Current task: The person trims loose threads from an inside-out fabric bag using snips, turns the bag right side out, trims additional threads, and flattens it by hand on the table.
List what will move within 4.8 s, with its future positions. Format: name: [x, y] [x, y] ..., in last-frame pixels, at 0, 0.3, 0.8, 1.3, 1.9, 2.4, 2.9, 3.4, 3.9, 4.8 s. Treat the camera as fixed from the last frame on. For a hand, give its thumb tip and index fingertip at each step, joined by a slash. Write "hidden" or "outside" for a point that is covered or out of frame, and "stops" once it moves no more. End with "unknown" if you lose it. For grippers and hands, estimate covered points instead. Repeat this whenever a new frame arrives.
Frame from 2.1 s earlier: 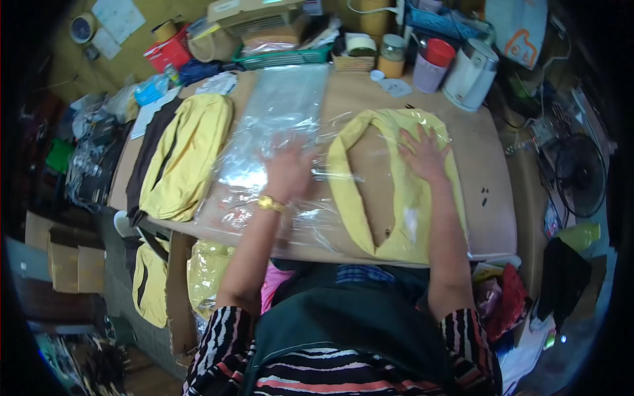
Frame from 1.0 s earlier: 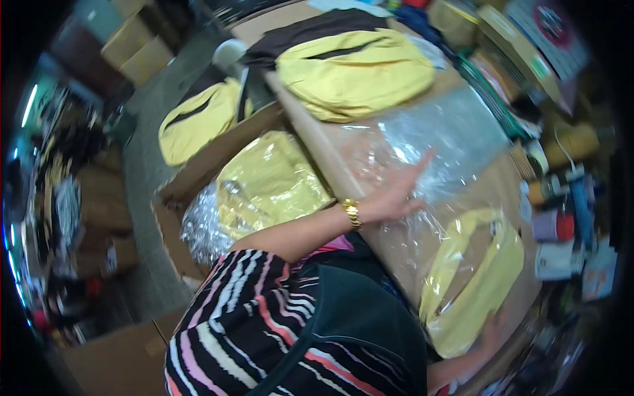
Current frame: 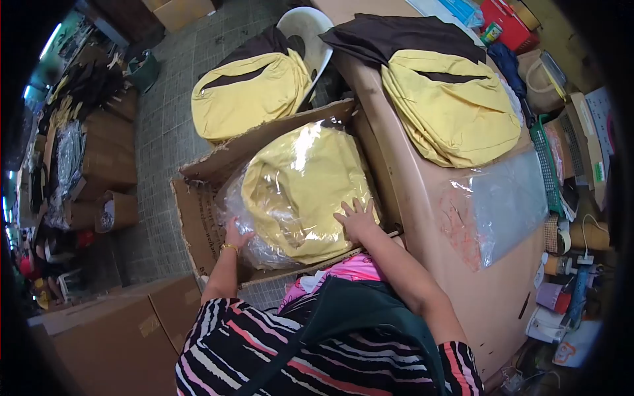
yellow bag in clear plastic sleeve: [302, 193] [303, 192] [332, 198] stops
yellow fabric bag with brown lining: [436, 89] [436, 89] [436, 89] [483, 48] [483, 271] [481, 290] [467, 282] [547, 332] [486, 320] [475, 314]
black thread snips: [524, 305] [524, 305] [526, 299] [514, 314] [485, 346] [501, 307] [507, 330] hidden hidden [503, 317]
left hand: [253, 235]/[237, 217] [236, 232]/[234, 218] [440, 158]/[451, 132] [489, 38]/[492, 50] [466, 302]/[486, 274] [454, 317]/[475, 310] [496, 233]/[512, 201] [566, 267]/[566, 265] [490, 310]/[506, 294] [514, 295]/[521, 284]
right hand: [347, 236]/[338, 216] [355, 267]/[346, 242] [516, 299]/[525, 301] [514, 312]/[515, 312] [487, 343]/[495, 337] [484, 306]/[498, 302] [508, 326]/[510, 329] [533, 383]/[535, 378] [523, 339]/[522, 337] [497, 315]/[502, 314]

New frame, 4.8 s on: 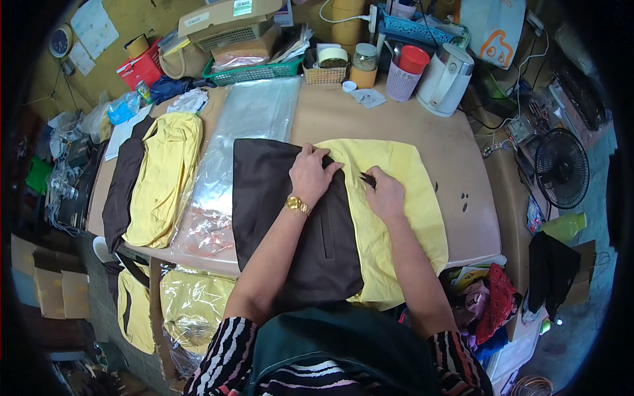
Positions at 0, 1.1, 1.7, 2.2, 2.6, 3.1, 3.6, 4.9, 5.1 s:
yellow fabric bag with brown lining: [347, 220] [342, 220] [340, 218] [334, 218] [338, 217] [340, 218] [339, 217] [351, 216] [351, 217]
black thread snips: [368, 179] [367, 166] [374, 170] [353, 237] [393, 214] [384, 215] [382, 215] [388, 224] [380, 224]
left hand: [337, 162]/[327, 150] [301, 220]/[300, 228] [339, 234]/[334, 234] [336, 238]/[332, 242] [295, 222]/[294, 238] [336, 219]/[329, 226] [356, 237]/[339, 216] [358, 232]/[356, 225] [353, 227]/[352, 230]
right hand: [367, 184]/[369, 176] [361, 169]/[367, 164] [367, 176]/[373, 165] [357, 244]/[362, 233] [378, 217]/[394, 202] [378, 215]/[387, 204] [377, 218]/[385, 207] [372, 225]/[374, 218] [377, 223]/[383, 217]

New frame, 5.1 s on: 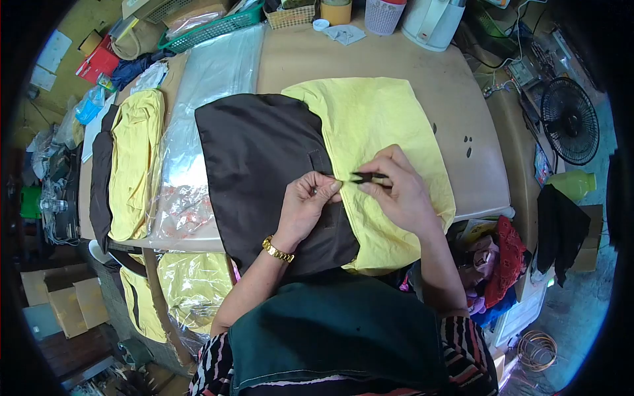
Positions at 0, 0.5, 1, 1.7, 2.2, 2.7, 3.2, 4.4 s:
yellow fabric bag with brown lining: [330, 173] [331, 175] [342, 176] [345, 173] [348, 170] [354, 173] [356, 173] [325, 220]
black thread snips: [368, 178] [360, 184] [380, 158] [398, 169] [396, 163] [395, 159] [395, 161] [316, 143]
left hand: [337, 183]/[337, 187] [334, 183]/[334, 184] [182, 171]/[178, 159] [263, 156]/[243, 129] [278, 150]/[271, 129] [220, 121]/[204, 93] [228, 102]/[195, 85] [158, 144]/[170, 130]
right hand: [364, 178]/[371, 169] [357, 190]/[372, 180] [371, 161]/[384, 146] [389, 168]/[394, 161] [390, 162]/[394, 155] [392, 160]/[396, 152] [390, 162]/[395, 155] [283, 149]/[299, 151]

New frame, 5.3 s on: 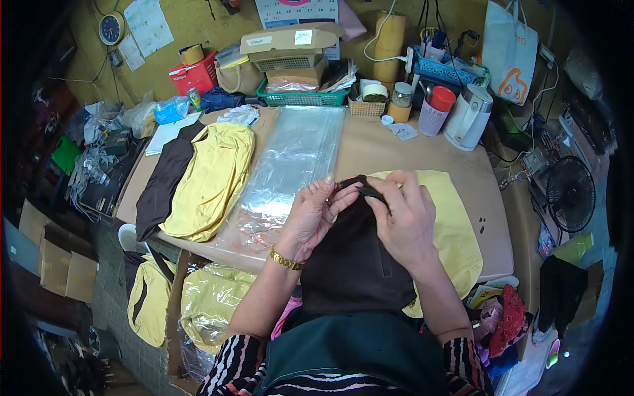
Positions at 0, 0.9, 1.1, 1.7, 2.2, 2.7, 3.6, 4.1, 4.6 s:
yellow fabric bag with brown lining: [394, 247] [396, 249] [396, 248] [418, 228] [423, 229] [417, 223] [413, 223] [408, 222] [406, 222]
black thread snips: [372, 193] [359, 187] [395, 182] [438, 181] [379, 182] [382, 177] [366, 210] [350, 223] [349, 230]
left hand: [329, 175]/[340, 185] [340, 175]/[350, 187] [330, 172]/[344, 181] [328, 157]/[315, 150] [357, 189]/[346, 188] [335, 184]/[322, 171] [322, 221]/[323, 239] stops
right hand: [374, 201]/[376, 183] [369, 197]/[377, 199] [377, 186]/[393, 175] [430, 179]/[437, 174] [379, 185]/[383, 172] [382, 178]/[390, 168] [367, 214]/[368, 201] [353, 228]/[355, 215] [352, 233]/[357, 219]

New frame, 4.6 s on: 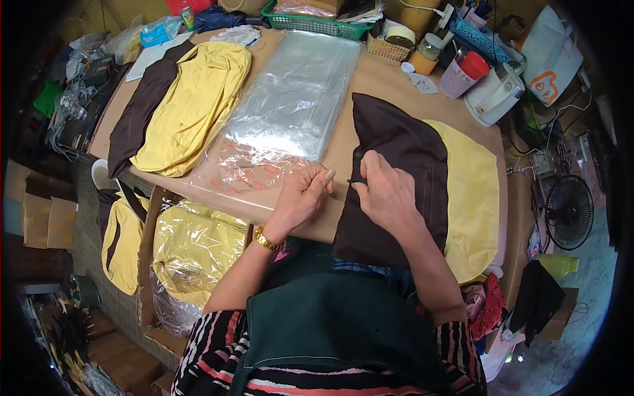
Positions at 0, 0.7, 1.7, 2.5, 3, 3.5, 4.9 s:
yellow fabric bag with brown lining: [426, 188] [429, 190] [436, 193] [437, 191] [431, 190] [433, 174] [430, 167]
black thread snips: [357, 182] [400, 141] hidden hidden hidden [394, 142] [366, 178]
left hand: [330, 170]/[326, 191] [296, 148]/[286, 134] [362, 117]/[346, 102] [380, 178]/[366, 177] [306, 158]/[311, 178] [351, 202]/[344, 212] [340, 175]/[342, 184]
right hand: [359, 187]/[370, 171] [377, 149]/[396, 130] [421, 116]/[422, 124] [420, 115]/[421, 123] [405, 126]/[420, 119] [391, 142]/[401, 137] [368, 182]/[374, 173]

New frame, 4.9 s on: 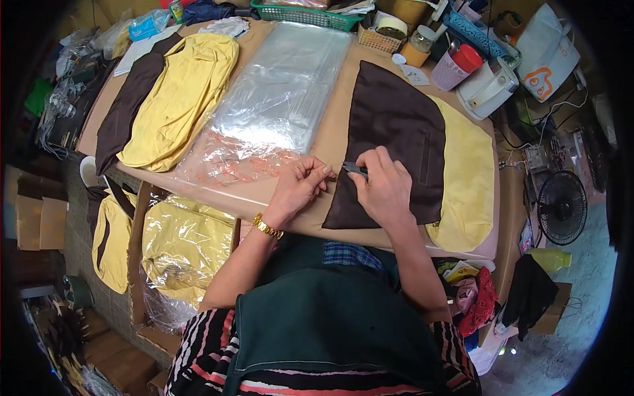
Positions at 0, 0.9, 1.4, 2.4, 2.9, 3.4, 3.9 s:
black thread snips: [355, 170] [371, 165] [370, 167] hidden hidden [352, 180] [343, 194]
left hand: [328, 167]/[330, 176] [337, 163]/[331, 159] [324, 178]/[321, 187] [329, 180]/[320, 182] [315, 202]/[314, 184] [303, 205]/[304, 209] [303, 204]/[304, 208]
right hand: [357, 174]/[363, 165] [355, 165]/[375, 150] [358, 167]/[373, 154] [351, 159]/[370, 140] [350, 156]/[357, 145] [344, 179]/[352, 168] [342, 199]/[349, 185]

